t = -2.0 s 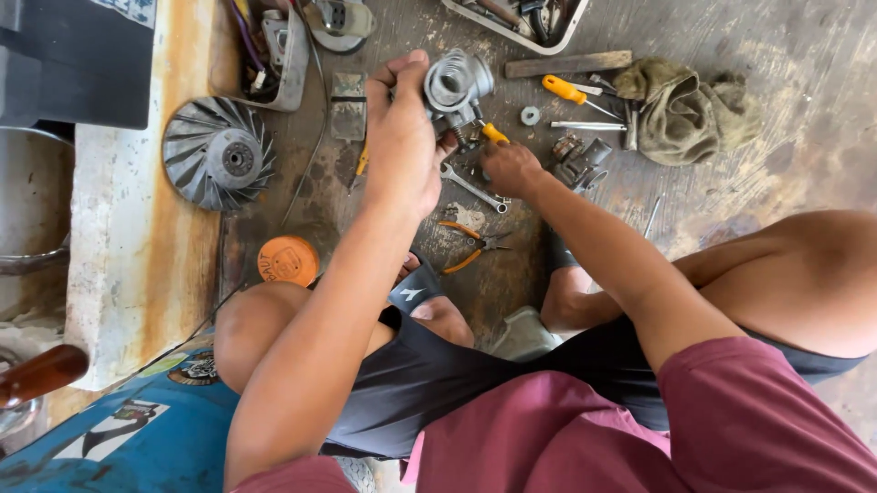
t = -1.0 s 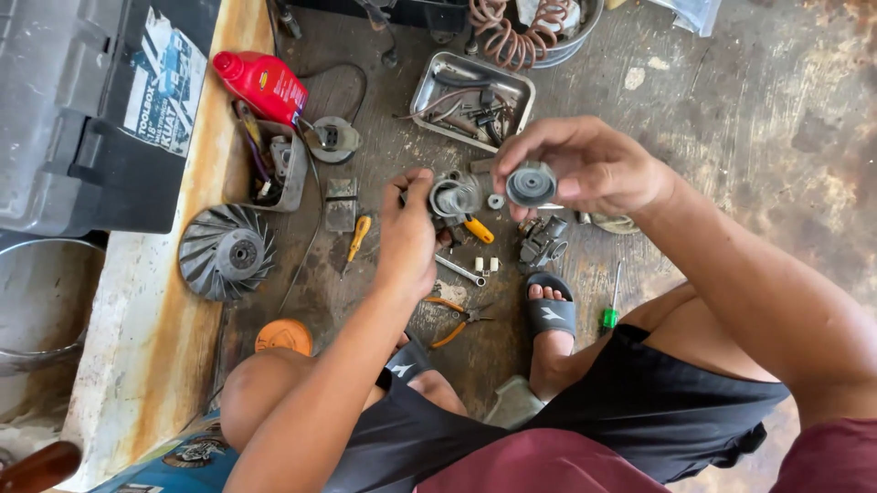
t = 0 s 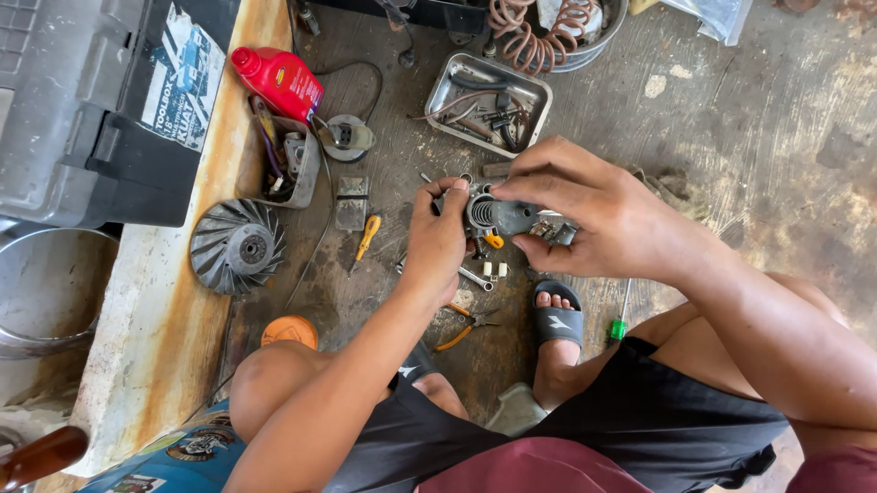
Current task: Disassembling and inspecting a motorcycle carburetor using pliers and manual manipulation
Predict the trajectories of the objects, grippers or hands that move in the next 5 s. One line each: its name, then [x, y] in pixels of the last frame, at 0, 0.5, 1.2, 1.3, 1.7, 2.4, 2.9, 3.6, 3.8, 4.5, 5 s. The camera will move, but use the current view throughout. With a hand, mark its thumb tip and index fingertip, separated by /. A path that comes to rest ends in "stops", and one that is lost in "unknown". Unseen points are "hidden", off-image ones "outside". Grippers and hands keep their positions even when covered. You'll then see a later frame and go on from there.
silver metal carburetor body: [476, 215] [473, 210] [464, 201] [462, 201] [450, 195] [470, 197] [471, 197] [477, 199] [478, 201] [481, 207] [488, 202]
round gray carburetor cap: [513, 216] [503, 210] [499, 202] [497, 203] [496, 190] [524, 183] [519, 183] [525, 187] stops
left hand: [460, 188]/[462, 183] [460, 184]/[457, 182] [460, 174]/[437, 177] [457, 171]/[438, 175] [472, 184]/[428, 155] [488, 207]/[444, 147] [488, 208]/[451, 154] [492, 210]/[465, 157] [494, 210]/[465, 157] [498, 213]/[474, 166] [513, 213]/[483, 166]
right hand: [528, 237]/[497, 193] [524, 231]/[489, 192] [506, 226]/[482, 183] [502, 219]/[478, 189] [511, 207]/[493, 167] [538, 210]/[516, 158] [525, 211]/[512, 156] [524, 179]/[509, 177] [528, 171]/[520, 208] [526, 160]/[528, 235] [536, 150]/[526, 164]

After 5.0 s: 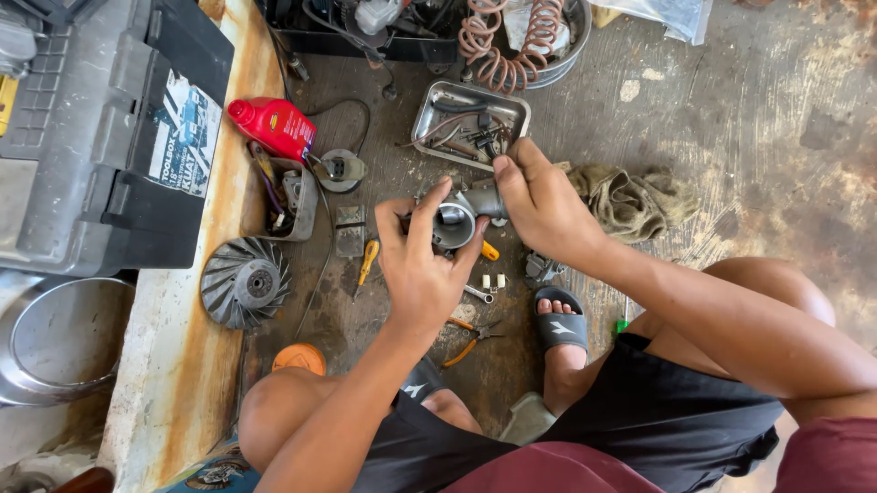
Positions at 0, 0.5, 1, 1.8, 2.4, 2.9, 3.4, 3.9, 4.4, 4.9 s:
silver metal carburetor body: [459, 215] [444, 214] [444, 209] [464, 223] [491, 221] [470, 232] [467, 235] [468, 234] [468, 236] [475, 235]
round gray carburetor cap: [500, 199] [492, 196] [492, 204] [497, 187] [519, 173] [508, 198] stops
left hand: [485, 223]/[449, 183] [469, 219]/[430, 176] [462, 217]/[427, 170] [476, 214]/[456, 194] [447, 197]/[466, 220] [425, 188]/[483, 204] [423, 188]/[480, 209] [425, 189]/[479, 213] [426, 192]/[477, 205] [427, 201]/[478, 188]
right hand: [498, 163]/[495, 177] [490, 214]/[497, 188] [494, 223]/[476, 170] [497, 212]/[479, 170] [534, 196]/[510, 172] [519, 223]/[502, 193] [514, 230]/[495, 202] [524, 230]/[499, 199] [514, 222]/[493, 198] [508, 200]/[510, 196]

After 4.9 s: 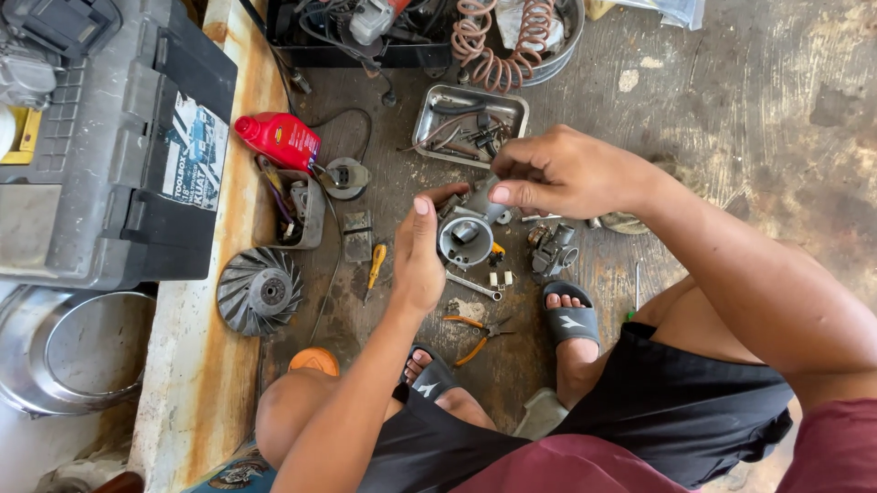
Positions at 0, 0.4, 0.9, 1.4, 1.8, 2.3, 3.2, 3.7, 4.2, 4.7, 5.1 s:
silver metal carburetor body: [470, 230] [479, 232] [470, 234] [472, 231] [466, 233] [481, 229] [473, 199] stops
round gray carburetor cap: [497, 188] [507, 190] [503, 195] [498, 190] [493, 194] [511, 183] [476, 144] stops
left hand: [420, 200]/[472, 185] [438, 206]/[471, 185] [433, 198]/[477, 192] [433, 198]/[473, 189] [427, 197]/[474, 195] [440, 200]/[479, 183] [436, 191]/[452, 154] [437, 191]/[461, 163] stops
right hand: [499, 194]/[503, 191] [496, 162]/[519, 198] [504, 183]/[506, 197] [503, 190]/[503, 203] [486, 192]/[500, 196] [509, 166]/[497, 183] [477, 212]/[465, 130] [484, 200]/[474, 132] [481, 213]/[478, 142] [484, 214]/[480, 146] [490, 202]/[476, 134]

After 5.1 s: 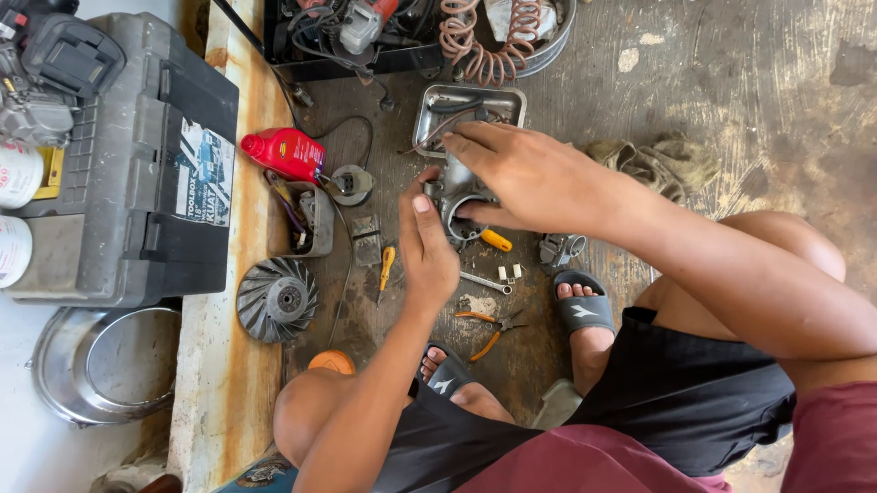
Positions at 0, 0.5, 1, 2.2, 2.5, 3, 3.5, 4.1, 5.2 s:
silver metal carburetor body: [465, 201] [458, 209] [445, 204] [435, 197] [456, 195] [461, 199] [450, 210] [399, 198] [354, 208]
round gray carburetor cap: [459, 148] [456, 147] [440, 140] [439, 139] [462, 139] [466, 142] [484, 208] [420, 177] hidden
left hand: [423, 197]/[440, 166] [402, 210]/[439, 167] [380, 203]/[443, 168] [409, 239]/[378, 160] [464, 240]/[398, 170] [479, 237]/[393, 167] [479, 236]/[410, 161] [445, 209]/[363, 176] [395, 200]/[328, 184]
right hand: [475, 201]/[453, 136] [486, 216]/[445, 129] [499, 176]/[468, 118] [472, 262]/[448, 162] [494, 239]/[461, 164] [510, 239]/[464, 163] [510, 208]/[463, 183] [476, 225]/[471, 212] [475, 291]/[470, 283]

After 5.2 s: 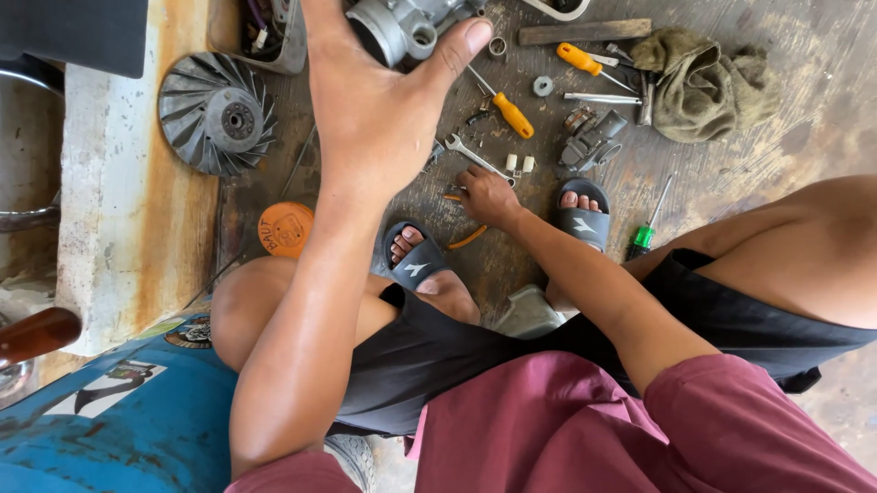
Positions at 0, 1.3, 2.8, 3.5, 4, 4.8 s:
silver metal carburetor body: [408, 22] [422, 44] [453, 28] [468, 34] [476, 48] [476, 41]
left hand: [480, 31]/outside [495, 25]/[438, 8] [509, 52]/outside [517, 61]/outside [510, 81]/[454, 4] [511, 78]/outside
right hand: [463, 192]/[460, 180] [488, 193]/[485, 185] [474, 208]/[473, 200] [480, 198]/[480, 188] [488, 187]/[485, 176] [469, 177]/[469, 168]

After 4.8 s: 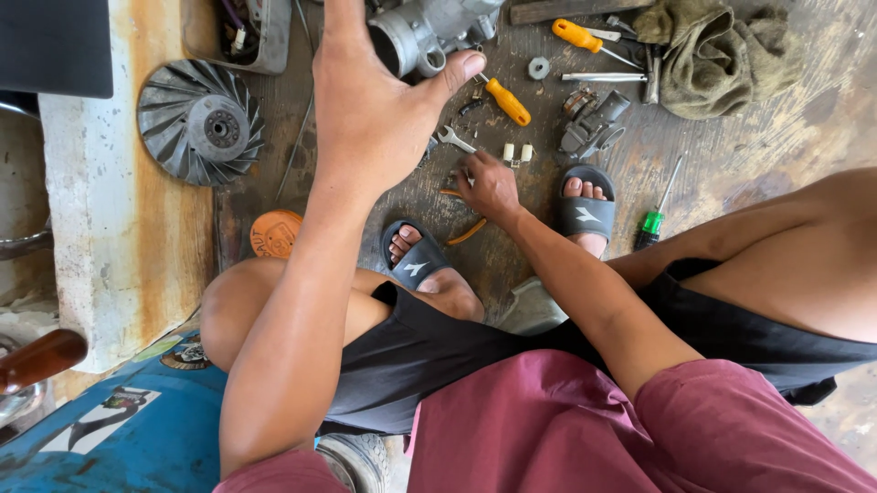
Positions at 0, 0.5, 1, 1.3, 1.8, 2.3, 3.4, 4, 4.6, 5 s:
silver metal carburetor body: [429, 30] [436, 30] [419, 27] [419, 26] [413, 22] [371, 3] [396, 45] [390, 38] [381, 34] [391, 25]
round gray carburetor cap: hidden outside outside outside outside outside [473, 100] [461, 93] [435, 83] [436, 62]
tiny metal fitting: hidden hidden hidden hidden hidden outside hidden hidden [587, 80] [539, 77]
left hand: [471, 67]/outside [478, 65]/outside [467, 61]/outside [466, 59]/outside [463, 59]/outside [436, 42]/outside [446, 45]/outside [442, 48]/outside [425, 45]/outside [453, 46]/outside
right hand: [460, 170]/[460, 161] [483, 96]/[486, 75] [477, 100]/[478, 78] [480, 105]/[480, 98] [484, 108]/[477, 105] outside [632, 4]/outside [605, 18]/outside [591, 78]/[639, 31] [536, 89]/[569, 68]

